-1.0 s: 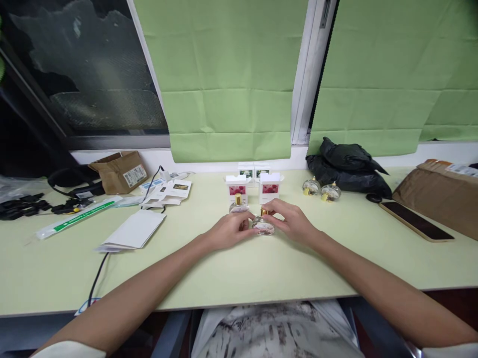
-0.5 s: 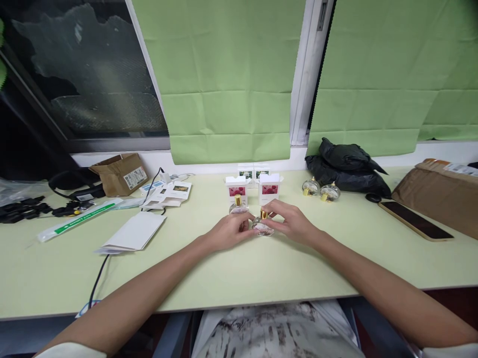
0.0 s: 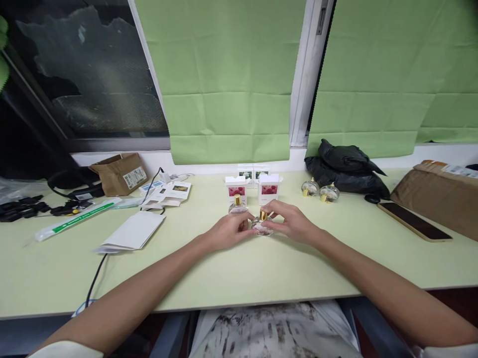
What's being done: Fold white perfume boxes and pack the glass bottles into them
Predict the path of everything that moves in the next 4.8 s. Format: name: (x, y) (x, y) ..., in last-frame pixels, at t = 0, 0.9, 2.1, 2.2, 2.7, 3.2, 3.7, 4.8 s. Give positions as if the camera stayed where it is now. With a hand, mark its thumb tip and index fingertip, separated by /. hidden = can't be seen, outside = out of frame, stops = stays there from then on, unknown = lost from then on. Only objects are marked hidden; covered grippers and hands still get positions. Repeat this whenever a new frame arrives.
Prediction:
round glass perfume bottle with gold cap: (261, 226) (271, 214) (277, 210) stops
round glass perfume bottle with gold cap: (238, 209) (238, 209) (238, 209) (240, 212) (242, 218) (240, 221) (248, 228) (259, 205)
white perfume box with pink flower picture: (237, 193) (237, 193) (236, 197) (237, 198) (243, 204) (242, 205) (240, 204) (255, 216)
left hand: (258, 231)/(256, 226) (228, 193)/(217, 186) (230, 194)/(227, 185) (231, 195)/(229, 186) (235, 200)/(235, 192) (234, 203)/(239, 198) (230, 202)/(236, 198) (242, 216)/(249, 208)
right hand: (265, 224)/(262, 216) (272, 215)/(268, 197) (255, 236)/(247, 223) (255, 237)/(244, 221) (254, 238)/(240, 225) (251, 238)/(240, 229) (253, 233)/(258, 229) (269, 213)/(267, 203)

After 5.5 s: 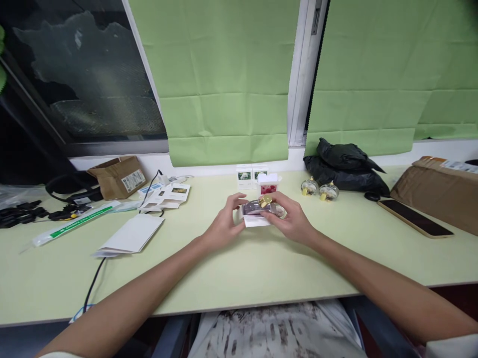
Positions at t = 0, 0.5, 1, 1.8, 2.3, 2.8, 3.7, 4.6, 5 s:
left hand: (248, 220)/(248, 200) (258, 222)/(256, 213) (258, 221)/(257, 212) (256, 219)/(257, 212) (260, 224)/(258, 216) (260, 227)/(255, 214) (256, 224)/(254, 216) (250, 215)/(247, 204) (251, 213)/(249, 203)
right hand: (265, 213)/(262, 203) (267, 209)/(261, 191) (267, 209)/(260, 185) (266, 207)/(252, 189) (268, 207)/(253, 192) (270, 206)/(253, 196) (271, 211)/(253, 209) (265, 215)/(260, 198) (264, 214)/(259, 197)

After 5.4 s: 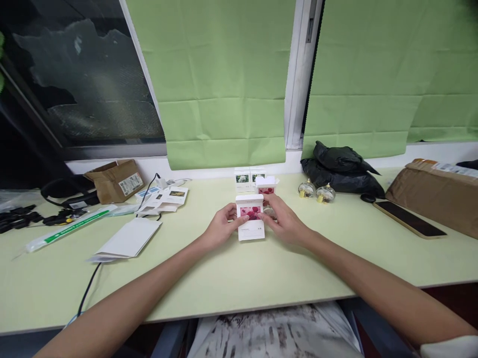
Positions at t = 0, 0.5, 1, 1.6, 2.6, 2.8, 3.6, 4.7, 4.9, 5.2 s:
white perfume box with pink flower picture: (250, 219) (248, 216) (249, 218) (249, 217) (248, 217) (249, 219) (250, 216) (246, 233) (247, 233) (248, 227)
left hand: (250, 216)/(249, 208) (246, 216)/(244, 208) (247, 220)/(243, 210) (247, 223)/(240, 206) (240, 215)/(240, 210) (241, 218)/(241, 214) (257, 226)/(257, 204) (255, 242)/(262, 220) (255, 245)/(263, 217) (250, 232)/(258, 212)
right hand: (261, 215)/(258, 199) (278, 198)/(275, 187) (271, 209)/(262, 203) (268, 212)/(258, 207) (268, 211)/(262, 195) (263, 214)/(260, 200) (267, 208)/(254, 203) (261, 221)/(255, 220) (260, 222)/(258, 217) (259, 218)/(256, 212)

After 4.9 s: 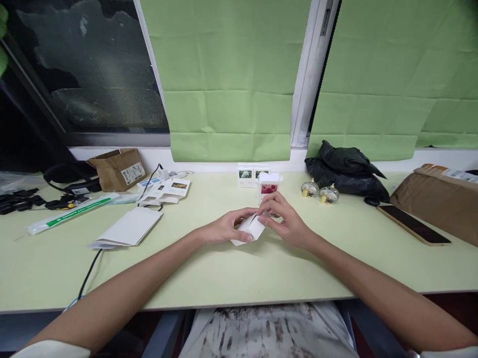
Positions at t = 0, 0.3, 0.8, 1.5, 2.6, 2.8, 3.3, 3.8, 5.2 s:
white perfume box with pink flower picture: (248, 229) (249, 223) (256, 216) (242, 210) (236, 193) stops
white perfume box with pink flower picture: (269, 187) (269, 187) (269, 187) (269, 187) (268, 190) (268, 190) (262, 192) (255, 199) (251, 211)
left hand: (255, 241)/(264, 214) (250, 228)/(260, 208) (249, 222)/(255, 207) (242, 211)/(238, 197) (230, 196)/(224, 182) (240, 204)/(241, 199) (250, 218)/(251, 196) (249, 213)/(247, 192) unknown
right hand: (261, 218)/(259, 214) (261, 214)/(258, 208) (261, 208)/(262, 210) (259, 216)/(252, 196) (287, 184)/(276, 196) (287, 182)/(276, 195) (286, 182)/(275, 190) (283, 188)/(270, 192) (265, 218)/(256, 203)

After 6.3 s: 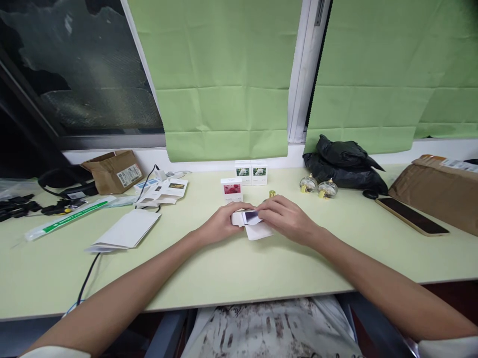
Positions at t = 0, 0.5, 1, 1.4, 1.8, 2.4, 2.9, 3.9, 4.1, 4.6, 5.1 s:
white perfume box with pink flower picture: (250, 219) (250, 223) (249, 220) (249, 219) (250, 202) (255, 200) (255, 201) (256, 202) stops
left hand: (248, 226)/(255, 209) (248, 225)/(253, 207) (251, 227)/(253, 206) (250, 226)/(253, 206) (247, 214)/(243, 196) (237, 198)/(240, 192) (235, 196)/(236, 201) (237, 197)/(234, 203) stops
right hand: (266, 218)/(257, 221) (265, 222)/(258, 227) (266, 217)/(255, 220) (265, 215)/(256, 218) (273, 203)/(265, 201) (274, 204)/(272, 202) (270, 203)/(273, 203) (270, 206)/(267, 201) (272, 204)/(268, 201) (275, 205)/(270, 199) (273, 205)/(277, 210)

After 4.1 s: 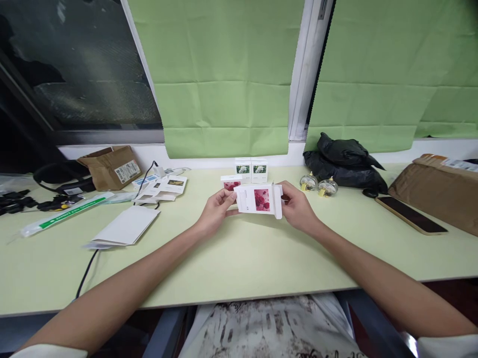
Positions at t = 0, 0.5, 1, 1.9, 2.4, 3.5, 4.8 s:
white perfume box with pink flower picture: (256, 199) (259, 196) (259, 198) (267, 196) (269, 200) (270, 200) (264, 205)
left hand: (238, 193)/(235, 201) (241, 198)/(237, 198) (239, 197)/(236, 201) (244, 202)/(240, 195) (246, 211)/(245, 206) (247, 209)/(247, 208) (248, 209)/(240, 198)
right hand: (273, 202)/(269, 199) (275, 204)/(271, 197) (273, 203)/(278, 208) (279, 196)/(276, 187) (279, 197)/(278, 190) (279, 196)/(278, 189) (273, 203)/(273, 203)

